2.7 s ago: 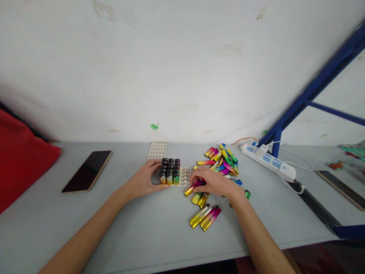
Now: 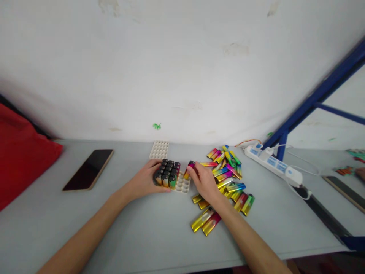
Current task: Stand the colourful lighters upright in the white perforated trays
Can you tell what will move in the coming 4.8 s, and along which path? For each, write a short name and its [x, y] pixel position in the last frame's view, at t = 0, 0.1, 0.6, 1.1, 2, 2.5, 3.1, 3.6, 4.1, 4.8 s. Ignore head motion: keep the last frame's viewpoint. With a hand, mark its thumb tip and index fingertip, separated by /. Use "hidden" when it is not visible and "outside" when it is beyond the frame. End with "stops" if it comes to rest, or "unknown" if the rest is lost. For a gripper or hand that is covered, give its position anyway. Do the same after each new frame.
silver and gold lighter: [202, 219] [202, 219] [202, 219] [202, 219] [199, 210] [202, 158] [201, 165] [200, 169] [196, 170] [184, 173]
right hand: [186, 168]/[191, 176] [185, 169]/[188, 174] [183, 171]/[184, 174] [188, 171]/[186, 165] [201, 213]/[196, 210] [201, 156]/[199, 152] [197, 161]/[197, 158] [195, 167]/[202, 178] [190, 166]/[192, 175] [184, 173]/[186, 175]

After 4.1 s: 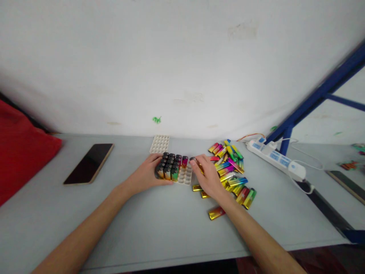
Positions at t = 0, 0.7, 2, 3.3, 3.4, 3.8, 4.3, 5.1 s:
silver and gold lighter: [197, 164] [185, 167] [183, 166] [183, 166] [183, 166] [183, 166] [183, 166] hidden
blue and gold lighter: [198, 188] [198, 188] [196, 174] [201, 166] [200, 166] [192, 171] [185, 169] [183, 169]
right hand: [191, 160]/[192, 169] [185, 167]/[187, 169] [196, 167]/[195, 164] [192, 163]/[198, 174] [190, 162]/[197, 172] [187, 164]/[193, 174] [184, 170]/[187, 174] [212, 187]/[209, 186]

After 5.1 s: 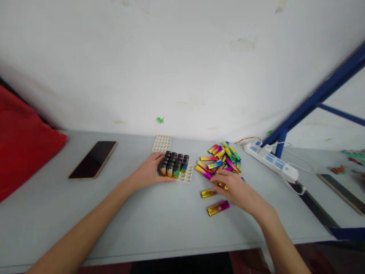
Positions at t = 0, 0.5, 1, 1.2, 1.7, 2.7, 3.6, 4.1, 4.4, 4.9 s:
gold lighter: [209, 193] [200, 172] [203, 151] [202, 154] [200, 160] [188, 171] [183, 171] stops
right hand: [211, 186]/[208, 185] [201, 174]/[201, 169] [200, 146]/[198, 149] [198, 151]/[199, 160] [195, 159]/[203, 169] [183, 169]/[193, 177] [211, 150]/[208, 149] [207, 161]/[208, 161] [206, 157]/[208, 159] [207, 149]/[206, 151]

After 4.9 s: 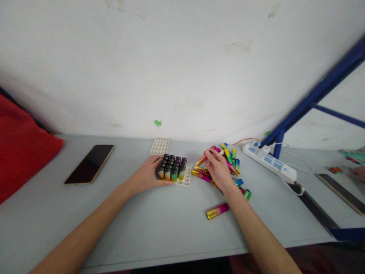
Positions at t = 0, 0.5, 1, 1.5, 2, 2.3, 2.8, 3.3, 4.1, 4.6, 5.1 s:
red and gold lighter: [203, 159] [198, 162] [199, 168] [191, 168] [183, 175] [182, 177] stops
green and gold lighter: hidden hidden hidden hidden hidden hidden hidden [233, 152] [235, 152] [231, 150] [204, 156]
right hand: [205, 151]/[205, 153] [193, 158]/[192, 167] [192, 162]/[200, 173] [187, 167]/[189, 173] [179, 178]/[183, 181] [176, 181]/[184, 182] [215, 146]/[216, 146] [214, 160]/[213, 155] [231, 152]/[230, 150] [228, 141]/[227, 144] [199, 153]/[195, 156]

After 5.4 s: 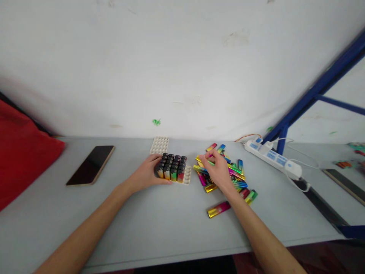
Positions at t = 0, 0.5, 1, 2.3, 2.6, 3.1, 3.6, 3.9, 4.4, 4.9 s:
green and gold lighter: [206, 161] [199, 162] hidden [193, 164] [191, 165] [190, 164] stops
blue and gold lighter: hidden hidden hidden hidden hidden hidden [224, 158] [221, 152] [203, 161] [203, 162]
right hand: [199, 156]/[205, 160] [194, 156]/[202, 167] unknown

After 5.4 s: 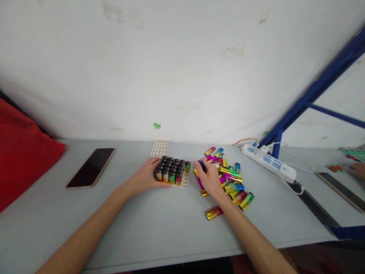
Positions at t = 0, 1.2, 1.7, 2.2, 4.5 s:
blue and gold lighter: [202, 166] [187, 171] stops
gold lighter: hidden hidden [211, 168] [208, 159] [198, 168]
right hand: [194, 162]/[199, 171] [207, 158]/[206, 157] [206, 166]/[212, 158] [204, 162]/[206, 154] [198, 159]/[193, 165]

